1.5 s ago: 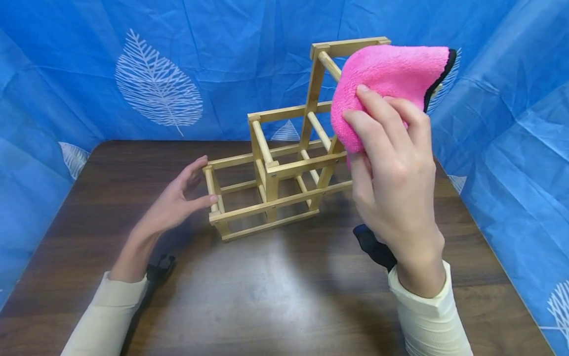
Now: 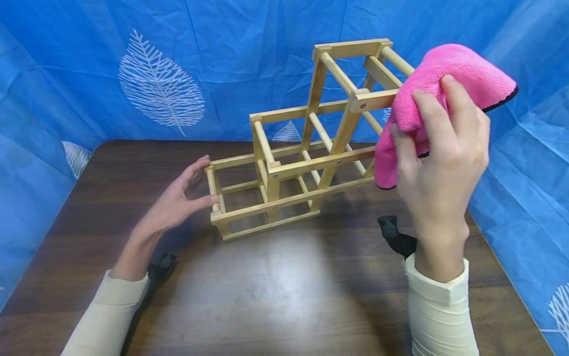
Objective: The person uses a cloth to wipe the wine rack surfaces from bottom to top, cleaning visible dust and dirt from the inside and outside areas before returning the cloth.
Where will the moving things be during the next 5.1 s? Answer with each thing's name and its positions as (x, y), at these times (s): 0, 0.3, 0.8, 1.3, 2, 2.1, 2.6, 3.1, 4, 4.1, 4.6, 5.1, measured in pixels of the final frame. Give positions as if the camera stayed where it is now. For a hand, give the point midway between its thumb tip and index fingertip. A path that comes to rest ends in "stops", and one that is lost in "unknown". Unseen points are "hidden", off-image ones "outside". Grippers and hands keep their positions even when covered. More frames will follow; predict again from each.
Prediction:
pink microfiber cloth with black trim: (437, 99) (441, 99) (442, 98) (432, 99) (398, 89) (392, 89) (402, 94) (444, 118) (390, 182) (385, 186) (371, 194) (361, 198)
right hand: (411, 103) (422, 101) (433, 105) (409, 108) (365, 122) (358, 126) (372, 128) (456, 119) (407, 167) (398, 170) (376, 179) (360, 185)

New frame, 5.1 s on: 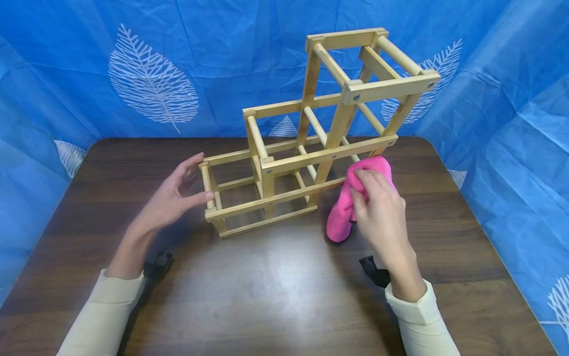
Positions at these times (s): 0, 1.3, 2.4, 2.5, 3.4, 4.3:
pink microfiber cloth with black trim: (357, 193) (312, 205) (251, 217) (244, 219) (264, 210) (294, 220)
right hand: (356, 180) (298, 205) (235, 229) (228, 233) (254, 228) (299, 212)

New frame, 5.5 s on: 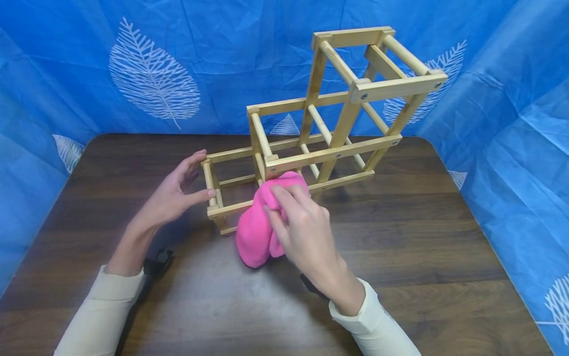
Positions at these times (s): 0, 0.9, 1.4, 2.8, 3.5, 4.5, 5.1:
pink microfiber cloth with black trim: (267, 218) (271, 213) (280, 209) (321, 225) (307, 231) (288, 240) (275, 245)
right hand: (271, 199) (276, 188) (278, 203) (325, 211) (305, 214) (276, 227) (261, 228)

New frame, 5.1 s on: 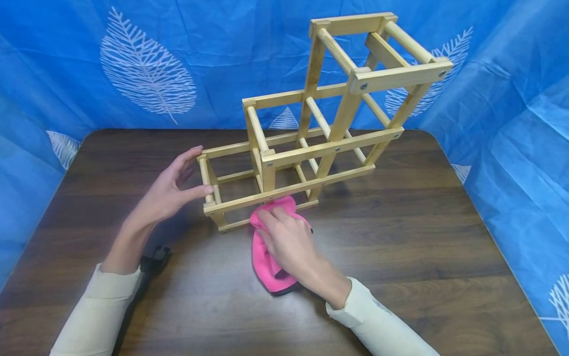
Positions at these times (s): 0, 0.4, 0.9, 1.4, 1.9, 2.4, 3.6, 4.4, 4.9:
pink microfiber cloth with black trim: (273, 242) (260, 247) (249, 251) (261, 252) (287, 245) (289, 243) (296, 243) (314, 234) (318, 227)
right hand: (258, 225) (242, 230) (235, 233) (258, 228) (293, 220) (292, 216) (308, 214) (326, 203) (332, 197)

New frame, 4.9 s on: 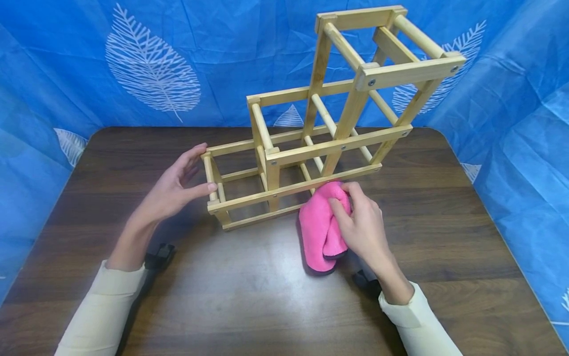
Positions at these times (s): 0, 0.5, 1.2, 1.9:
pink microfiber cloth with black trim: (323, 226) (326, 227) (348, 224) (361, 233)
right hand: (337, 196) (341, 200) (361, 200) (370, 207)

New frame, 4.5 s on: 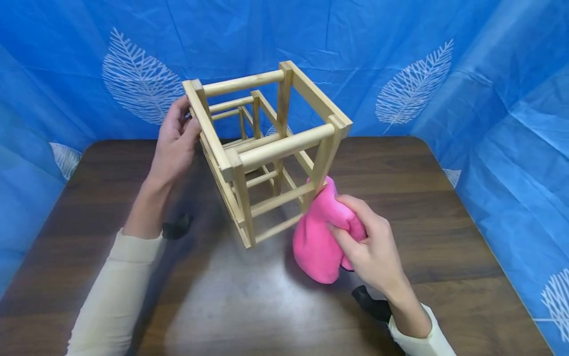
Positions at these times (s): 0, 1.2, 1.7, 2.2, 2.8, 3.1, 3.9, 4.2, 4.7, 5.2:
pink microfiber cloth with black trim: (325, 231) (343, 171) (331, 201) (317, 219) (309, 240) (301, 246) (266, 272) (279, 263) (288, 257) (273, 271)
left hand: (202, 103) (210, 138) (210, 138) (210, 139) (212, 139) (218, 144) stops
right hand: (333, 215) (348, 170) (333, 198) (320, 219) (310, 232) (301, 236) (261, 262) (276, 248) (286, 239) (265, 253)

